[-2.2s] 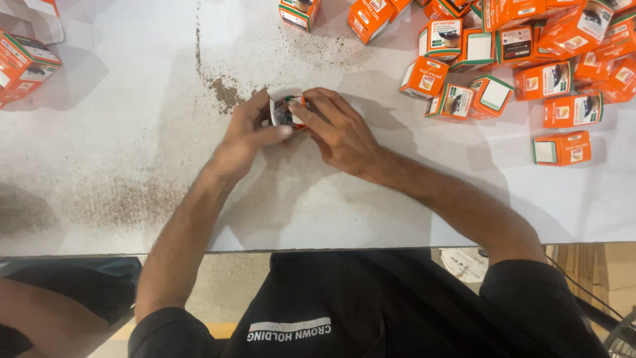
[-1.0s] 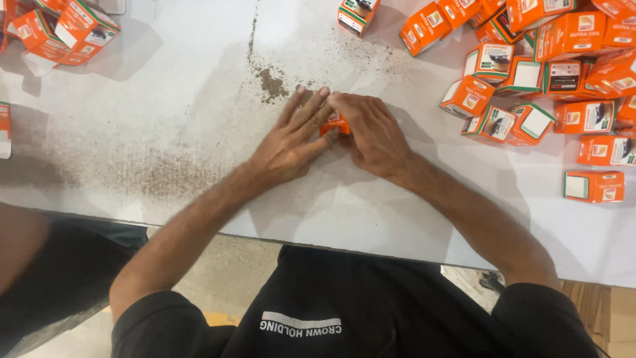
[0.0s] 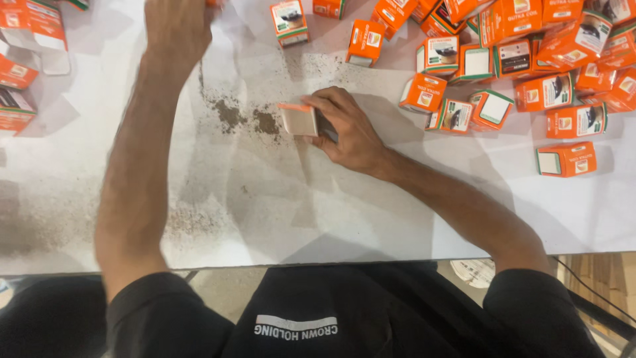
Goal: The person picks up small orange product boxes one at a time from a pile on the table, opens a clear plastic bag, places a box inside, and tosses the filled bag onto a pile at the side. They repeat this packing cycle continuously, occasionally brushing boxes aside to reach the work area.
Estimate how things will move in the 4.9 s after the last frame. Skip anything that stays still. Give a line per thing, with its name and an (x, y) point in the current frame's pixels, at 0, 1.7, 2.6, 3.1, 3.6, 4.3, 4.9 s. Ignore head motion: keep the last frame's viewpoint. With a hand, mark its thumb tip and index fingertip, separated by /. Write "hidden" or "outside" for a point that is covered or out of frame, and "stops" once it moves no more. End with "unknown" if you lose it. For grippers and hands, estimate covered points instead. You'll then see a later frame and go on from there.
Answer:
small orange product box: (303, 120) (295, 133) (363, 28) hidden hidden hidden hidden
small orange product box: hidden hidden hidden (324, 65) (303, 114) (301, 119) (301, 123)
orange plastic packet: hidden hidden hidden hidden (240, 12) (302, 121) (301, 125)
left hand: (217, 26)/(209, 3) (291, 139)/(292, 123) unknown
right hand: (304, 142)/(304, 101) (308, 148)/(311, 132) (323, 83)/(354, 43) (322, 98)/(338, 48) (304, 135)/(308, 96) (307, 142)/(302, 102) (304, 146)/(302, 104)

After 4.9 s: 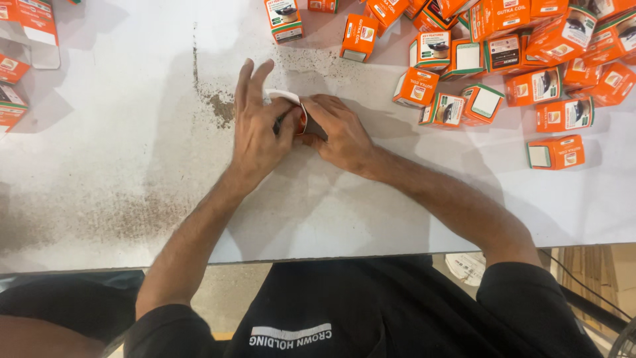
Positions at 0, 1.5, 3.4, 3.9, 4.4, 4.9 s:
small orange product box: (296, 117) (297, 119) (350, 8) stops
small orange product box: hidden hidden (246, 41) (288, 104) (298, 129) (295, 122)
orange plastic packet: hidden hidden outside (205, 72) (285, 140) (295, 128)
left hand: (294, 113)/(292, 109) (297, 134)/(289, 126) outside (215, 73)/(193, 53) (292, 153)/(278, 151) (288, 120)/(283, 114)
right hand: (299, 141)/(297, 98) (300, 134)/(313, 109) (250, 48)/(270, 14) (283, 132)/(293, 110) (303, 138)/(292, 109) (298, 144)/(299, 108)

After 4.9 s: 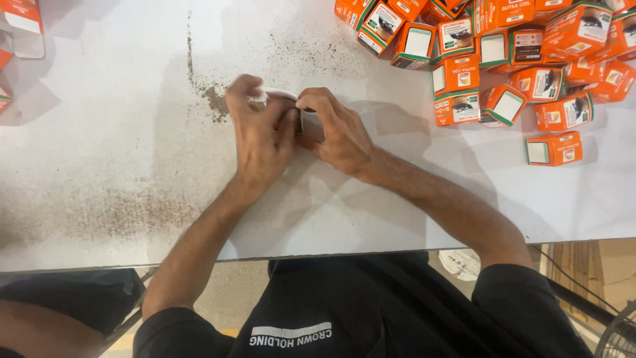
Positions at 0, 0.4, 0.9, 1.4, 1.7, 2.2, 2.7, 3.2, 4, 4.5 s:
small orange product box: (296, 117) (283, 112) (286, 116) (296, 110) (307, 83) (317, 29) stops
small orange product box: hidden hidden hidden hidden (100, 182) (222, 133) (277, 111) (307, 121) (296, 124) (296, 123)
orange plastic packet: (296, 123) (279, 108) hidden hidden hidden hidden hidden hidden hidden hidden
orange plastic packet: hidden hidden hidden hidden hidden hidden outside (300, 145) (293, 123) hidden
left hand: (289, 115)/(284, 109) (279, 109)/(278, 99) (283, 112)/(286, 99) (296, 128)/(286, 122) (256, 136)/(254, 113) (237, 154)/(205, 107) (104, 9)/(93, 5) (297, 140)/(291, 125) (293, 124)/(289, 108) (289, 120)/(292, 114)
right hand: (298, 140)/(301, 103) (298, 135)/(291, 110) (301, 135)/(303, 114) (306, 130)/(308, 90) (317, 97)/(315, 62) (232, 146)/(205, 91) (289, 135)/(283, 87) (305, 139)/(308, 105) (307, 149)/(308, 105) (305, 144)/(305, 124)

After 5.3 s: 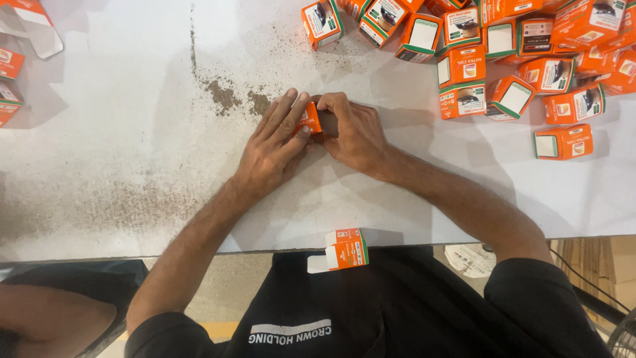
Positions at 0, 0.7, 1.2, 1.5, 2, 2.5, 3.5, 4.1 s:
small orange product box: (311, 118) (376, 63) stops
small orange product box: (346, 251) (343, 257) (334, 155) (327, 139) (313, 137) (310, 134) (301, 134) (314, 135)
orange plastic packet: hidden hidden (262, 2) (252, 39) (307, 143) (316, 136) hidden hidden
right hand: (319, 136)/(325, 106) (348, 280)/(351, 249) (322, 176)/(340, 155) (324, 164)/(322, 139) (317, 158)/(316, 126) (313, 156)/(312, 120) (319, 158)/(308, 115) (323, 148)/(321, 121)

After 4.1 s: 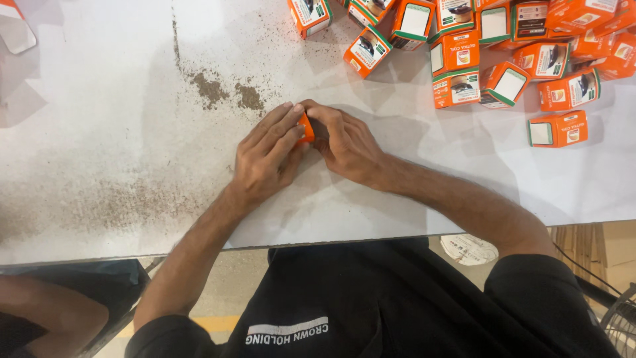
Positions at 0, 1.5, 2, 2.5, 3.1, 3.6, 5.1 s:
small orange product box: hidden (294, 117) (302, 111) (301, 112) (294, 107) (306, 108) outside
orange plastic packet: hidden hidden (246, 97) (306, 112) (293, 111) hidden hidden
right hand: (315, 141)/(312, 113) (297, 134)/(297, 87) (302, 136)/(305, 92) (307, 134)/(305, 88) (308, 129)/(299, 98) (313, 127)/(319, 101) (299, 125)/(306, 60)

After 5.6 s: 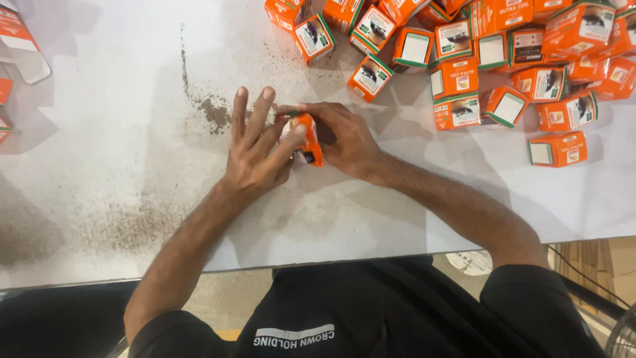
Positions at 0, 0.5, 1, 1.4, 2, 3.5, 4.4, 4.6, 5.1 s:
small orange product box: (303, 127) (299, 128) (287, 125) (291, 126) (299, 128) (360, 13) stops
small orange product box: hidden (171, 97) (171, 97) (171, 97) (171, 97) (286, 132) (282, 126) stops
orange plastic packet: (305, 139) (298, 126) (290, 121) hidden hidden hidden hidden hidden hidden
orange plastic packet: hidden hidden hidden hidden hidden outside (279, 125) (274, 124) hidden
left hand: (289, 138)/(294, 123) (291, 122)/(286, 115) (287, 127)/(286, 114) (290, 126)/(293, 111) (305, 155)/(296, 140) (193, 21)/outside (286, 124)/(278, 120) (280, 118)/(273, 117) (277, 124)/(274, 113)
right hand: (311, 138)/(302, 105) (304, 150)/(302, 107) (309, 147)/(298, 115) (314, 141)/(301, 120) (315, 144)/(316, 123) (293, 156)/(293, 112) (298, 151)/(298, 109) (296, 148)/(293, 113) (297, 146)/(293, 129)

